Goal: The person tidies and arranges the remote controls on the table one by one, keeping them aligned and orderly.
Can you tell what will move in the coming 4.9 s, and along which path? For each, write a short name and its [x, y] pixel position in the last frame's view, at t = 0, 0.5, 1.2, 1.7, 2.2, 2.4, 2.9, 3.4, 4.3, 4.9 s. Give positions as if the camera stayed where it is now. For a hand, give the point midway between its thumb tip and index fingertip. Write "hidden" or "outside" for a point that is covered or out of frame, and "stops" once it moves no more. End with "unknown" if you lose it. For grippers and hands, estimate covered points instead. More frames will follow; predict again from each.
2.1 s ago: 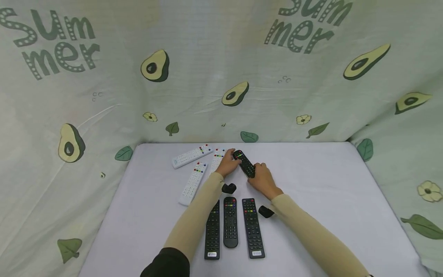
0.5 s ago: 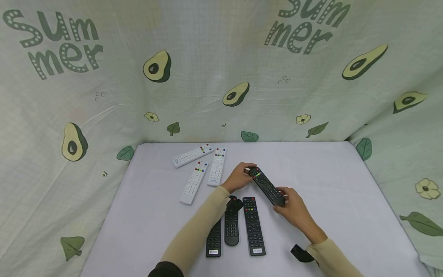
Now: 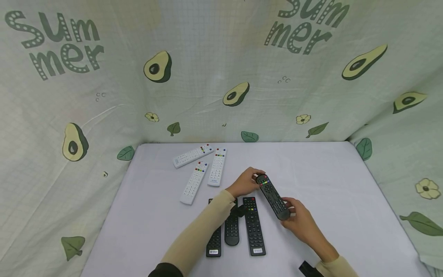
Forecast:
rounded black remote control: [273, 197] [277, 207] [277, 217] [277, 220] stops
left hand: [265, 183] [272, 191] [276, 200] [276, 203] [275, 204] [274, 204] [269, 199] [251, 184] [219, 175] [215, 180]
right hand: [285, 215] [287, 225] [287, 236] [285, 238] [284, 239] [284, 239] [285, 228] [280, 209] [255, 175] [238, 158]

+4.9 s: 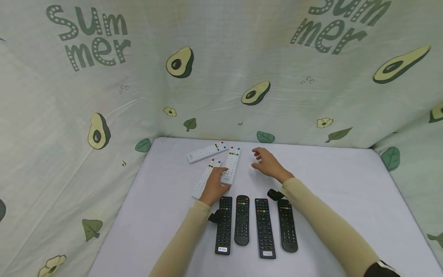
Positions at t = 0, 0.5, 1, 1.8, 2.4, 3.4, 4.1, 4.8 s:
white remote control with colored buttons: [231, 165] [231, 165] [231, 165] [237, 167] [250, 172] [284, 194] [304, 207] [316, 220]
left hand: [230, 179] [230, 180] [229, 180] [233, 181] [246, 186] [278, 208] [300, 222] [316, 237]
right hand: [254, 159] [243, 152] [239, 151] [247, 153] [262, 156] [300, 178] [318, 191] [326, 204]

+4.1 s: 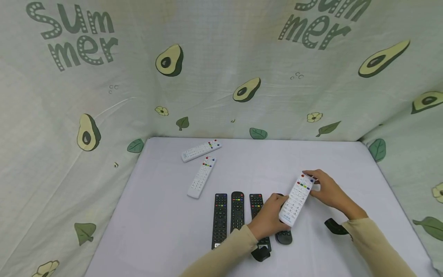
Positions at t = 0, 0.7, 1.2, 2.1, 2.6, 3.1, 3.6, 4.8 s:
white remote control with colored buttons: [296, 200] [308, 212] [313, 222] [314, 225] [311, 231] stops
left hand: [293, 215] [309, 229] [318, 239] [317, 239] [294, 207] [258, 186] [231, 180] [195, 185]
right hand: [310, 184] [317, 196] [315, 202] [316, 203] [312, 194] [295, 184] [276, 177] [233, 168]

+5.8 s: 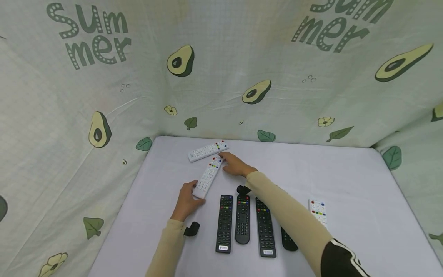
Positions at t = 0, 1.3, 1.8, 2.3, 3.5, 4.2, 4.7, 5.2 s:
white remote control with colored buttons: [208, 177] [240, 176] [263, 179] [284, 185] [326, 207] [341, 219] [348, 227] [354, 231]
left hand: [201, 193] [230, 192] [252, 194] [271, 200] [315, 222] [335, 236] [343, 244] [352, 252]
right hand: [222, 162] [255, 160] [280, 163] [301, 170] [339, 194] [348, 202] [351, 208] [350, 209]

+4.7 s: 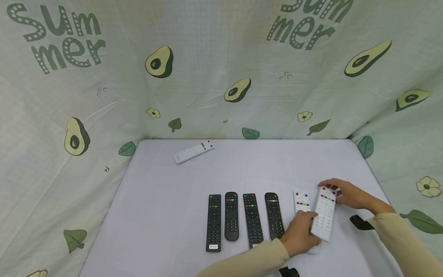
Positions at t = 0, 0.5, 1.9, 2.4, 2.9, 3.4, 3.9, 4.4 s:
white remote control with colored buttons: [324, 213] [329, 217] [332, 222] [329, 212] stops
left hand: [324, 231] [333, 238] [335, 238] [302, 201] [263, 180] [227, 171] [193, 170] [174, 172]
right hand: [330, 197] [330, 198] [330, 195] [319, 186] [299, 182] [278, 178] [259, 170] [242, 162]

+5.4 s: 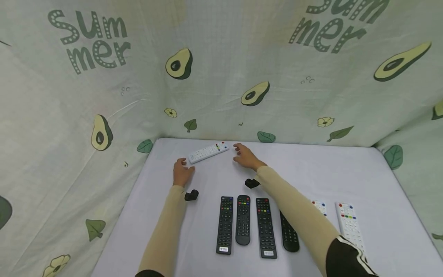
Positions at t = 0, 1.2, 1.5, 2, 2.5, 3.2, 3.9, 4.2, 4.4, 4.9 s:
white remote control with colored buttons: [208, 152] [209, 157] [210, 161] [219, 166] [226, 170] [216, 182] [205, 194] [203, 199] [203, 203] [201, 211]
left hand: [188, 164] [192, 163] [194, 168] [202, 175] [210, 180] [202, 196] [193, 213] [191, 220] [193, 225] [194, 234]
right hand: [235, 152] [228, 152] [229, 157] [239, 160] [246, 163] [233, 170] [219, 178] [216, 182] [214, 185] [210, 192]

